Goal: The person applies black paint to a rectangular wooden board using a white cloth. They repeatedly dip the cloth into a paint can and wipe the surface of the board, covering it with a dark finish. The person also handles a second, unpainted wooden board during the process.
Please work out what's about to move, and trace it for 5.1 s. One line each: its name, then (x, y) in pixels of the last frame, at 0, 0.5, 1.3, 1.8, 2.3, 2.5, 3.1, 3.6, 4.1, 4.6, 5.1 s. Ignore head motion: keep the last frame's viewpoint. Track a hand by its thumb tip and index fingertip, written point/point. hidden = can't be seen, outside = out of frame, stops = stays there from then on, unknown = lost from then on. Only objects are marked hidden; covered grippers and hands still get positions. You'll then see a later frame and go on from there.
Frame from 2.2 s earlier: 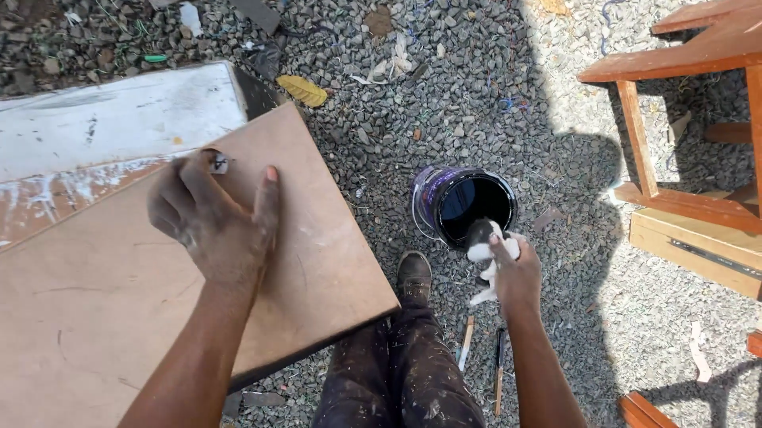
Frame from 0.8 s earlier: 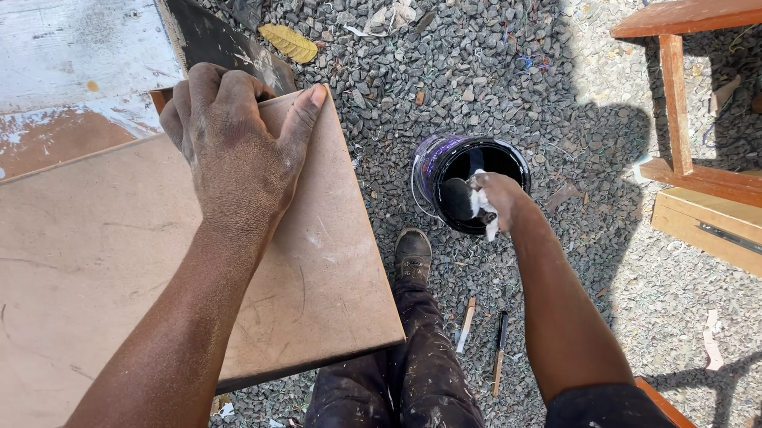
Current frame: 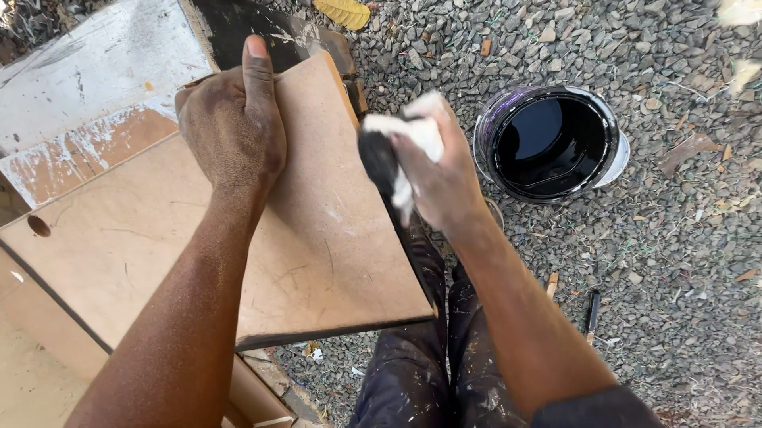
rectangular wooden board with black edges: (232, 220) (243, 207) (242, 223) (243, 214) (230, 227) (205, 219) (194, 209) (206, 208) (198, 216) (183, 231) (159, 241)
white cloth pad stained black: (399, 152) (405, 153) (492, 306) (434, 204) (414, 174) (397, 131) (469, 300) (374, 18) (486, 330) outside (433, 294)
left hand: (257, 42)/(252, 120) (257, 39)/(258, 114) (252, 50)/(245, 123) (254, 37)/(239, 111) (264, 42)/(273, 126) (256, 31)/(264, 117) (261, 48)/(258, 118) (262, 44)/(263, 118) (259, 44)/(266, 115) (248, 55)/(262, 119) (244, 56)/(261, 119)
right hand: (407, 157)/(411, 147) (409, 166)/(413, 148) (505, 310)/(486, 274) (434, 215)/(433, 198) (406, 155)/(417, 145) (387, 136)/(398, 121) (461, 296)/(470, 253) outside/(355, 5) (488, 313)/(477, 293) outside (462, 335)/(448, 325)

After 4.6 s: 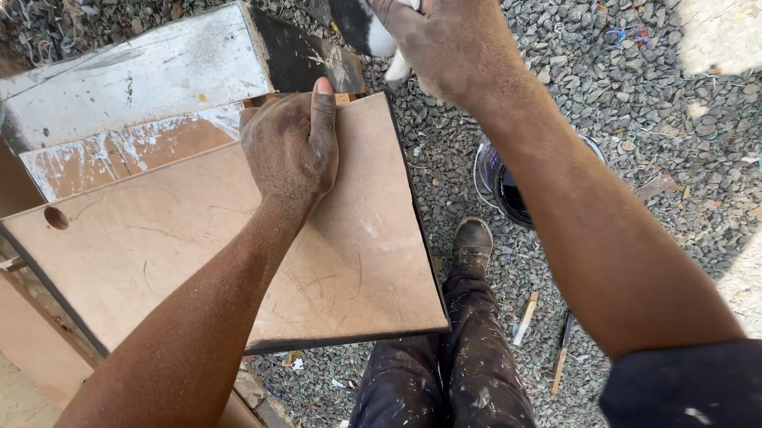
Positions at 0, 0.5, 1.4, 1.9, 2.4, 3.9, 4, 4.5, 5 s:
rectangular wooden board with black edges: (238, 238) (215, 246) (244, 233) (238, 265) (196, 185) (250, 195) (258, 195) (262, 195) (266, 204)
white cloth pad stained black: (375, 26) (441, 309) (488, 346) (531, 290) (571, 282) (543, 185) (538, 185) (544, 192) (537, 202)
left hand: (321, 86)/(317, 140) (319, 86)/(317, 140) (320, 83)/(327, 138) (376, 128)/(363, 162) (410, 326)/(379, 330) (423, 249)/(392, 267) (434, 251)/(401, 273) stops
right hand: (375, 13)/(383, 12) (466, 348)/(455, 338) (472, 328)/(467, 310) (552, 283)/(527, 279) (584, 283)/(584, 261) (561, 175)/(549, 179) (550, 180)/(540, 178) (549, 177)/(548, 172) (539, 196)/(541, 201)

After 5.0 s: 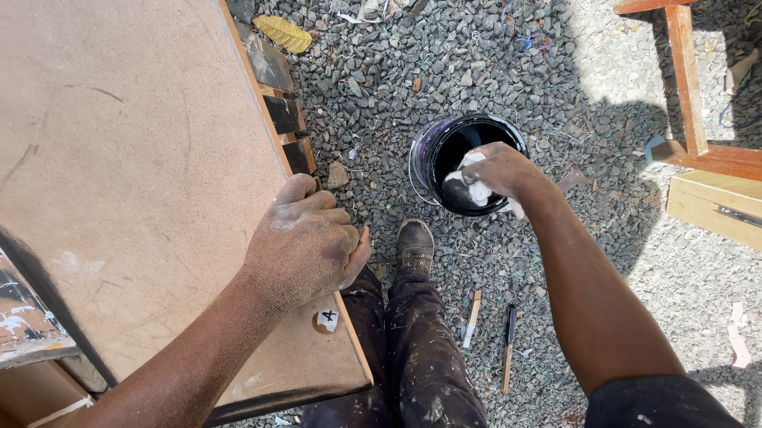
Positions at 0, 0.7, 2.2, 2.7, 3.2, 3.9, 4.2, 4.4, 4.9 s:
rectangular wooden board with black edges: (143, 172) (152, 208) (172, 207) (121, 142) (132, 150) (135, 201) (142, 205) (141, 188) (109, 115)
white cloth pad stained black: (468, 185) (432, 278) (390, 357) (305, 113) (344, 205) (386, 398) (429, 329) (388, 309) (371, 274)
left hand: (367, 226)/(332, 256) (266, 168)/(239, 146) (206, 134)/(116, 82) (208, 124)/(104, 61) (214, 121)/(110, 60) (202, 125)/(103, 73) (210, 127)/(112, 80) (207, 125)/(110, 65) (213, 120)/(114, 55)
right hand: (469, 179)/(471, 184) (444, 268)/(424, 256) (387, 356)/(373, 342) (317, 124)/(325, 107) (343, 209)/(370, 162) (392, 397)/(379, 386) (435, 326)/(435, 302) (386, 319)/(402, 283) (359, 244)/(352, 236)

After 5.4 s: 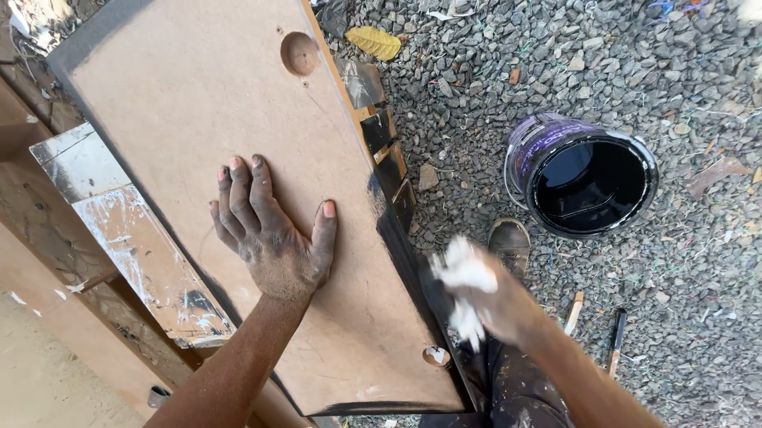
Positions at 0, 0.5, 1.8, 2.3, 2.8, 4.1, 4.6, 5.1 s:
rectangular wooden board with black edges: (256, 202) (264, 206) (284, 252) (280, 258) (278, 270) (250, 200) (249, 178) (232, 168)
white cloth pad stained black: (455, 285) (400, 115) (578, 174) (581, 193) (567, 217) (424, 219) (422, 178) (352, 32)
left hand: (334, 206)/(259, 164) (338, 210)/(264, 169) (332, 218)/(263, 178) (327, 215)/(260, 179) (325, 218)/(259, 184) (274, 150)/(193, 121) (301, 150)/(204, 117) (292, 142)/(192, 110)
right hand: (451, 271)/(443, 249) (386, 95)/(380, 104) (585, 189)/(589, 166) (593, 184)/(584, 183) (573, 202)/(570, 212) (430, 200)/(440, 171) (415, 157)/(415, 158) (352, 40)/(352, 26)

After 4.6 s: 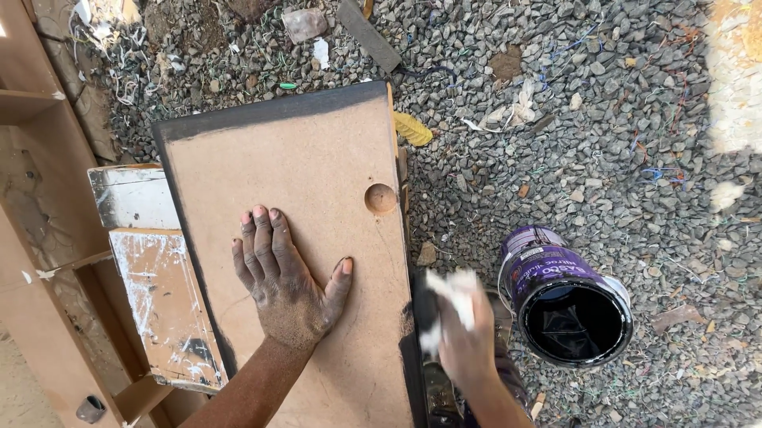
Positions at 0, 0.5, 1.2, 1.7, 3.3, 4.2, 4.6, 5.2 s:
rectangular wooden board with black edges: (298, 279) (290, 277) (290, 284) (293, 280) (311, 280) (300, 272) (308, 279) (325, 299)
white cloth pad stained black: (441, 304) (413, 172) (419, 223) (398, 104) hidden (420, 165) outside outside
left hand: (348, 264)/(274, 218) (342, 256)/(264, 209) (347, 263)/(270, 215) (347, 261)/(274, 216) (338, 261)/(268, 221) (335, 257)/(268, 216) (336, 252)/(272, 222) (321, 422)/(296, 389)
right hand: (439, 286)/(437, 282) (412, 178)/(415, 168) (425, 220)/(425, 205) (405, 105)/(411, 111) unknown

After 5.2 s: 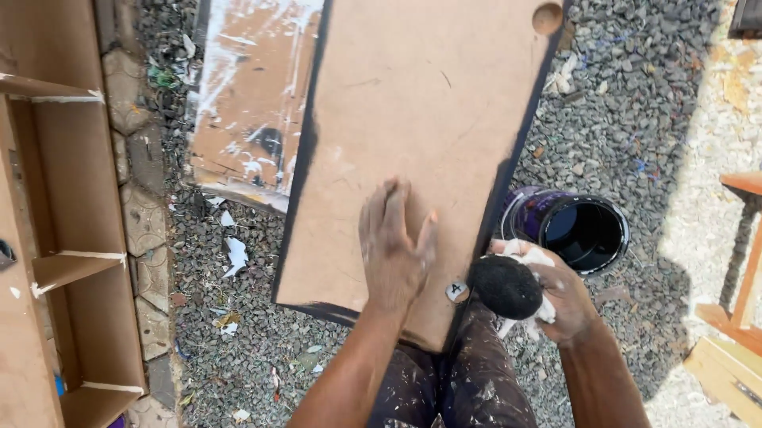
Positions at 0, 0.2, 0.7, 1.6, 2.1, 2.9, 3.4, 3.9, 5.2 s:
rectangular wooden board with black edges: (411, 143) (399, 140) (360, 168) stops
white cloth pad stained black: (510, 285) (453, 297) (527, 296) (588, 298) (662, 239) (662, 269) (671, 283) (664, 282) (666, 246)
purple can of black paint: (568, 231) (568, 231) (568, 231) (568, 231) (573, 233) (582, 261) (589, 272) (585, 276) (581, 232)
left hand: (431, 209)/(408, 180) (394, 254)/(365, 220) (516, 315)/(515, 297) (589, 314)/(586, 310) (567, 232)/(542, 224) (578, 250)/(554, 244) (577, 258)/(556, 253) (576, 256)/(555, 258) (559, 226)/(535, 227)
right hand: (505, 285)/(474, 271) (460, 279)/(450, 271) (537, 315)/(519, 281) (603, 303)/(609, 304) (672, 247)/(653, 239) (674, 277)/(660, 265) (676, 290)/(665, 279) (677, 291)/(665, 281) (674, 249)/(687, 242)

